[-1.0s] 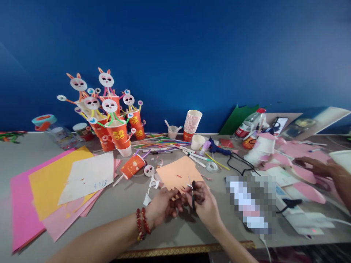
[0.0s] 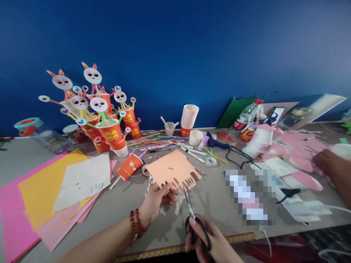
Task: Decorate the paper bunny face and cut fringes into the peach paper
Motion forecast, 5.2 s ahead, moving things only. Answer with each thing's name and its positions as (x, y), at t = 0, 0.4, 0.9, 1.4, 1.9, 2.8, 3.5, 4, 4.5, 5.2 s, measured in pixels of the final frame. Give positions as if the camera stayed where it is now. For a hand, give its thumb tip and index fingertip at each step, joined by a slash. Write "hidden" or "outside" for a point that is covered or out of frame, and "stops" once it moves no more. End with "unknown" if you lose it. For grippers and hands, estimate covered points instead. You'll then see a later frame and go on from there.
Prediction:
black-handled scissors: (192, 216) (184, 209) (182, 206) (183, 205) (183, 206) (184, 209) stops
peach paper sheet: (173, 170) (173, 171) (172, 170) (173, 169) (174, 167) (177, 168) (178, 168) (178, 169) stops
left hand: (174, 182)/(173, 188) (176, 185)/(177, 192) (175, 184)/(178, 195) (175, 184)/(179, 196) (175, 184)/(179, 195) (175, 186)/(179, 198) (176, 186)/(177, 199) stops
right hand: (188, 214)/(187, 228) (180, 210)/(181, 221) (178, 206)/(176, 212) (178, 209)/(179, 215) (178, 210)/(179, 216) (180, 214)/(180, 218) (181, 215)/(184, 222) (183, 216)/(186, 222) (184, 217)/(187, 222) (185, 217)/(190, 223)

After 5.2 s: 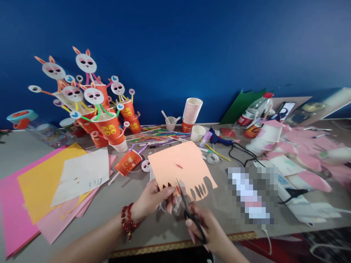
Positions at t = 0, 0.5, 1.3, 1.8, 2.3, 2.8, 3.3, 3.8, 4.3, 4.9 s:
peach paper sheet: (181, 169) (181, 168) (183, 172) (185, 174) (186, 176) (184, 173) stops
left hand: (177, 187)/(177, 199) (177, 187)/(176, 200) (176, 188)/(175, 200) (176, 188)/(176, 199) (176, 188)/(175, 198) (175, 185)/(174, 195) (175, 186)/(172, 195) (178, 188)/(173, 197) (177, 188)/(173, 196) (177, 187)/(172, 194)
right hand: (185, 217)/(190, 222) (185, 217)/(190, 223) (186, 219)/(195, 224) (186, 220)/(196, 225) (187, 220)/(198, 222) (184, 215)/(196, 220) (188, 218)/(185, 221) (185, 219)/(186, 222) (186, 218)/(186, 222) (187, 220)/(188, 224)

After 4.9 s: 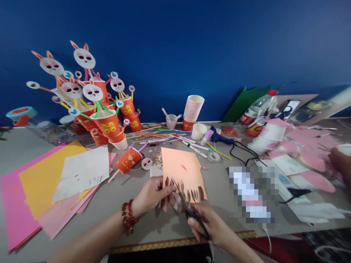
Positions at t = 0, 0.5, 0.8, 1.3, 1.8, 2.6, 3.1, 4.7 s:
peach paper sheet: (183, 172) (183, 172) (183, 173) (182, 174) (182, 173) (181, 173) (180, 172) (177, 169)

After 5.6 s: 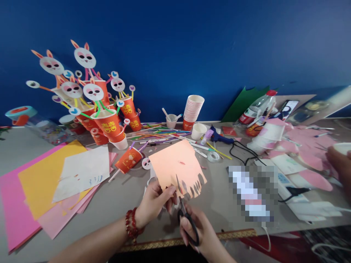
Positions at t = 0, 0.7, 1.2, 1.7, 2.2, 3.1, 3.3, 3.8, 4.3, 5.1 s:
black-handled scissors: (183, 207) (183, 209) (183, 208) (181, 205) (179, 202) (212, 200) (213, 181) (204, 178) (204, 179) (200, 182)
peach paper sheet: (177, 167) (178, 168) (178, 165) (175, 162) (174, 161) (177, 161) (179, 164) (182, 163) stops
left hand: (177, 185)/(174, 198) (176, 186)/(178, 195) (177, 185)/(177, 199) (176, 183)/(177, 198) (175, 181)/(175, 197) (167, 171)/(166, 183) (171, 170)/(168, 180) (168, 161)/(163, 165) (168, 183)/(168, 184) (168, 184)/(169, 184)
right hand: (181, 216)/(177, 218) (182, 218)/(175, 219) (182, 217)/(174, 218) (178, 213)/(175, 216) (175, 211)/(175, 215) (199, 204)/(202, 203) (201, 186)/(206, 186) (197, 181)/(203, 183) (197, 183)/(201, 184) (192, 186)/(198, 186)

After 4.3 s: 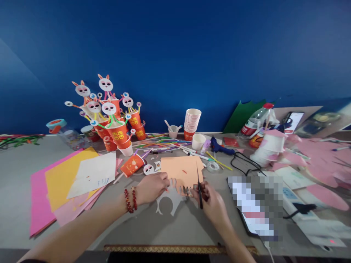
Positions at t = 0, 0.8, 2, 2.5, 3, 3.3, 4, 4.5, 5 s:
black-handled scissors: (200, 187) (195, 188) (183, 168) (176, 172) (164, 185) (164, 185) (164, 185) (175, 176) (178, 175)
small peach and red paper bunny ear: hidden hidden (170, 176) (164, 178) (155, 173) (155, 173) (155, 173) (165, 184) (167, 180)
left hand: (165, 189)/(165, 190) (165, 189)/(166, 189) (157, 176)/(156, 181) (161, 173)/(160, 178) (155, 169)/(152, 173) (155, 170)/(152, 173) (154, 169)/(152, 173) (163, 185)/(162, 186) (165, 178)/(163, 181)
right hand: (193, 190)/(197, 192) (187, 192)/(193, 193) (172, 173)/(177, 171) (164, 179)/(170, 178) (157, 193)/(168, 192) (157, 194)/(168, 193) (157, 193)/(170, 192) (162, 187)/(169, 181) (165, 181)/(171, 177)

